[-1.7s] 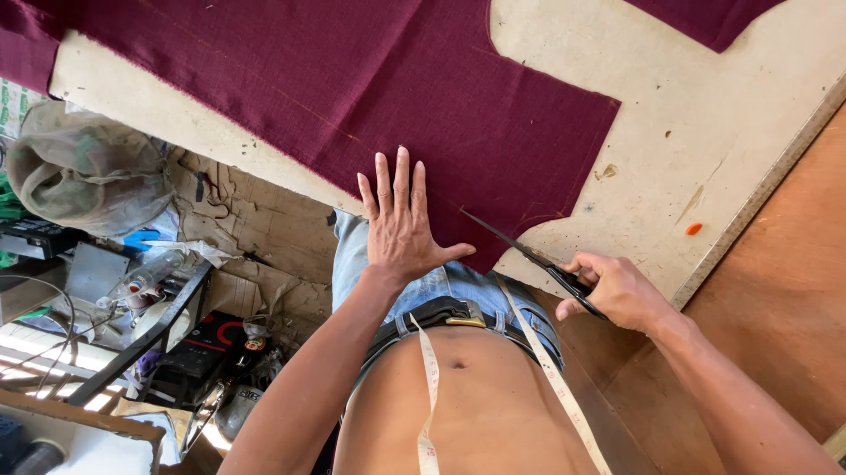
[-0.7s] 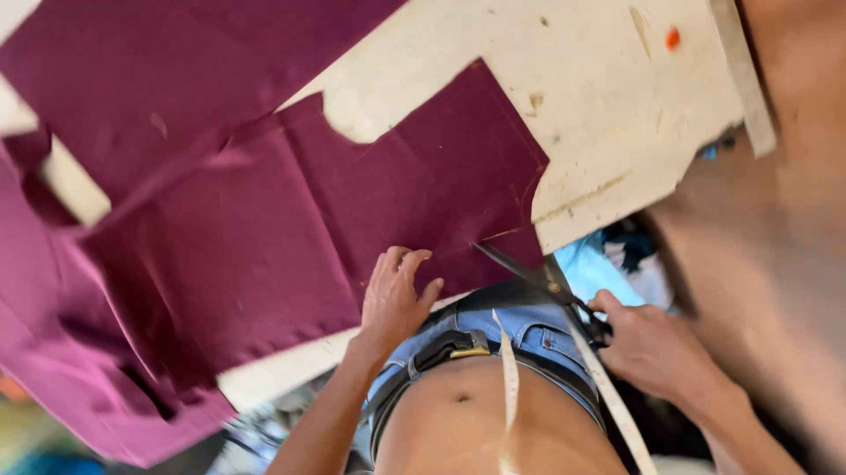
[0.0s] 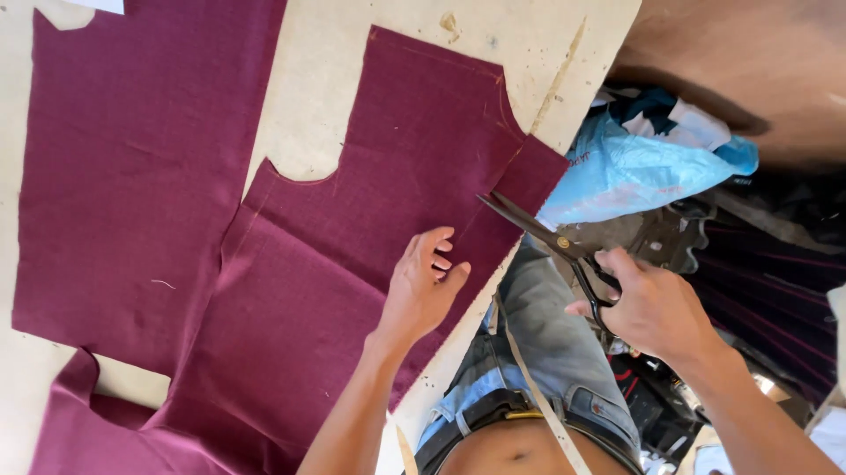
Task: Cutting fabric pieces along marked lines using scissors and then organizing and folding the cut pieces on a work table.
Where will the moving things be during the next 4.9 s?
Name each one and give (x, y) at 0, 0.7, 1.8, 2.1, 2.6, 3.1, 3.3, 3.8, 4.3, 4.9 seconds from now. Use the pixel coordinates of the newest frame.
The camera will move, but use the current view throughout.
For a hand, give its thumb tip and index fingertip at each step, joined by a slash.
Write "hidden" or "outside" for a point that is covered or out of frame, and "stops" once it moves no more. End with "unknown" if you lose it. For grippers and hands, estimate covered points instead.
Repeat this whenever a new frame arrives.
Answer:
black tailor's scissors: (566, 245) (582, 236) (533, 253) (522, 256) (516, 262) (505, 265) (504, 264) (495, 242) (484, 239) (474, 211)
left hand: (464, 265)/(452, 231) (470, 265)/(453, 214) (439, 204)/(439, 158) (444, 173)/(445, 100) (441, 188)/(438, 101) stops
right hand: (571, 319)/(608, 261) (623, 292)/(634, 246) (526, 319)/(564, 279) (510, 315)/(549, 281) (493, 322)/(540, 287) (478, 324)/(522, 298) (476, 327)/(520, 308) (466, 302)/(511, 282) (448, 298)/(496, 280) (432, 263)/(476, 254)

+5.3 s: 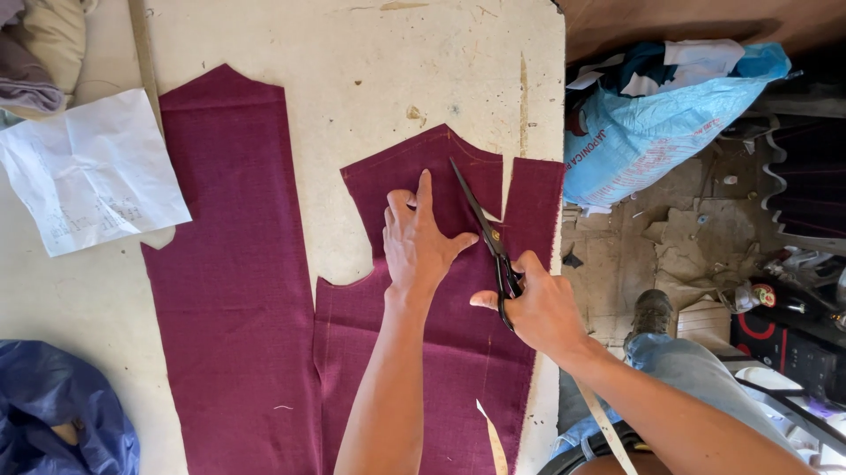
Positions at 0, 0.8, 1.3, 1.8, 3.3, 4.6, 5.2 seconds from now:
black tailor's scissors: (493, 240) (478, 229) (467, 224) (458, 214) (522, 194) (505, 180) (516, 294)
maroon shirt panel with chalk lines: (443, 336) (443, 336) (443, 336) (443, 336) (411, 383) (433, 446) outside
left hand: (474, 243)/(424, 177) (475, 243)/(423, 178) (469, 243)/(419, 178) (467, 242)/(423, 180) (481, 371)/(486, 378) (535, 434)/(533, 431) outside
right hand: (473, 300)/(511, 277) (457, 285)/(495, 264) (449, 272)/(483, 253) (438, 250)/(462, 246) (601, 173)/(541, 150) (583, 152)/(506, 139) (541, 239)/(504, 254)

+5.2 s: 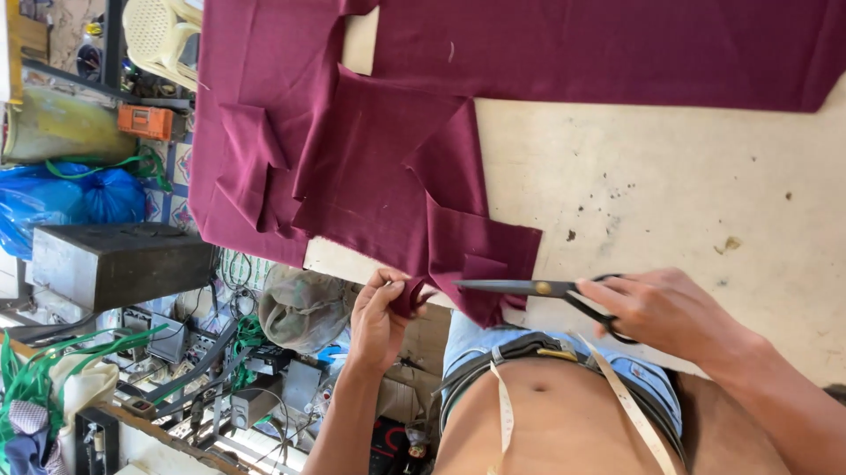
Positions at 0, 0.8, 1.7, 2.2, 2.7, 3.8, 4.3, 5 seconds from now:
black tailor's scissors: (547, 288) (794, 304) (783, 315) stops
maroon shirt panel with chalk lines: (403, 185) (469, 193) (518, 189) outside (576, 22) (517, 195) stops
maroon shirt panel with pointed shoulder: (595, 50) (595, 50) (595, 50) (595, 50) (595, 50) (704, 130) (700, 127) (682, 127)
left hand: (400, 283)/(401, 285) (591, 246)/(586, 216) (366, 193)/(358, 196) outside (394, 57)/(381, 48) (359, 220)/(337, 207) (352, 227)/(335, 217) (355, 195)/(342, 198)
right hand: (593, 319)/(586, 286) (732, 352)/(795, 322) (760, 222)/(775, 230) outside (840, 7)/outside (677, 298)/(694, 300) (743, 320)/(767, 316) (776, 172)/(787, 181)

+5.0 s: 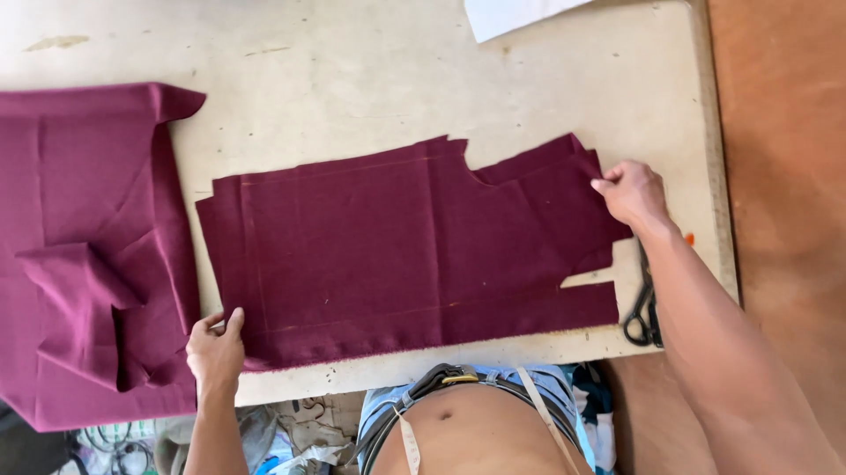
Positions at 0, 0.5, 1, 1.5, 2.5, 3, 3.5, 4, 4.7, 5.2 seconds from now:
maroon shirt panel with chalk lines: (403, 257) (426, 254) (416, 263) (411, 263) (406, 267) (297, 295) (256, 310) (331, 219) (404, 61) (404, 61)
maroon shirt panel with pointed shoulder: (522, 162) (522, 162) (522, 162) (522, 162) (409, 253) (308, 282) (265, 298) (334, 211) (404, 61) (404, 61)
large maroon fabric remnant: (93, 251) (93, 251) (93, 251) (93, 251) (93, 251) (93, 251) (93, 251) (93, 251) (275, 199) (334, 209)
left hand: (237, 310)/(222, 317) (229, 309)/(232, 328) (234, 323)/(234, 332) (250, 321)/(228, 328) (259, 317)/(244, 328) (221, 313)/(243, 325) (237, 320)/(250, 320) (253, 272)/(244, 265) (350, 246)/(343, 243) (287, 335)/(241, 311)
right hand: (595, 180)/(604, 184) (594, 182)/(592, 167) (595, 169)/(607, 157) (590, 180)/(605, 174) (565, 203)/(590, 188) (371, 266)/(383, 255) (296, 322)/(301, 297) (337, 297)/(337, 249) (312, 216)/(286, 184) (475, 164)/(503, 123)

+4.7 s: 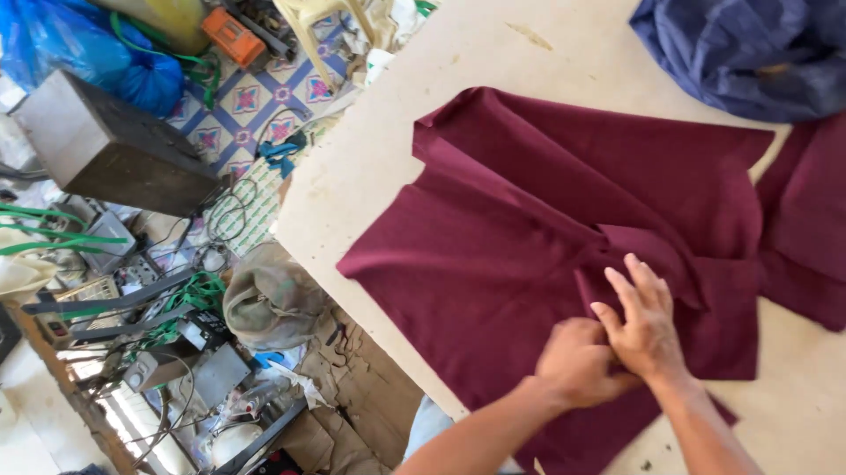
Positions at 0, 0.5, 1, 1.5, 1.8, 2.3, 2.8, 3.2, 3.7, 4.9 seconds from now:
large maroon fabric remnant: (568, 257) (570, 288) (559, 275) (578, 74) outside (586, 235) (537, 278) (523, 292) (546, 244) (527, 292)
left hand: (640, 375)/(619, 357) (479, 351)/(470, 303) (382, 316)/(374, 315) outside outside (387, 334)/(391, 292) (325, 355)/(341, 344) (282, 367)/(311, 354) (383, 247)/(377, 237) (468, 300)/(443, 256)
right hand: (598, 305)/(611, 271) (748, 391)/(812, 392) outside unknown

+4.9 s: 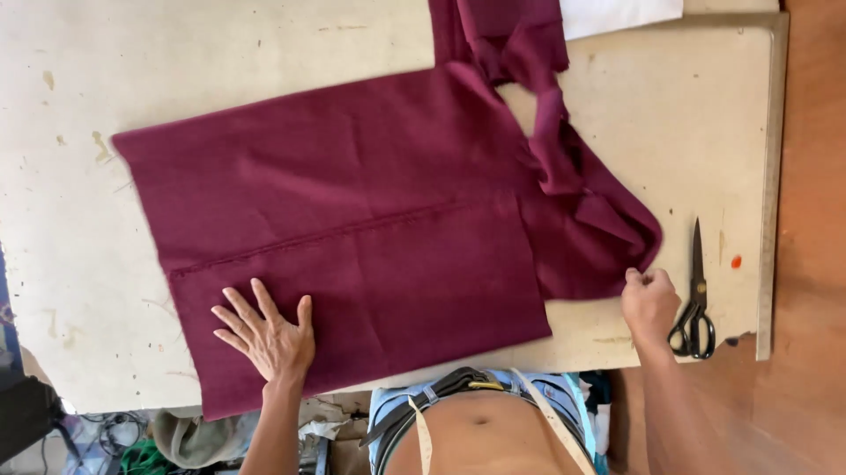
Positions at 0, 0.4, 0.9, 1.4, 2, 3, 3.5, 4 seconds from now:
large maroon fabric remnant: (364, 231) (375, 239) (384, 240) (380, 240) (382, 241) (391, 160) (394, 217) (397, 281)
left hand: (306, 297)/(253, 281) (323, 304)/(270, 283) (247, 280)/(241, 269) (240, 278)/(230, 267) (231, 279)/(226, 272) outside unknown
right hand: (630, 264)/(643, 274) (588, 212)/(609, 198) (518, 231)/(523, 220) (522, 224)/(532, 221) (522, 230)/(528, 224) (610, 135)/(595, 141) unknown

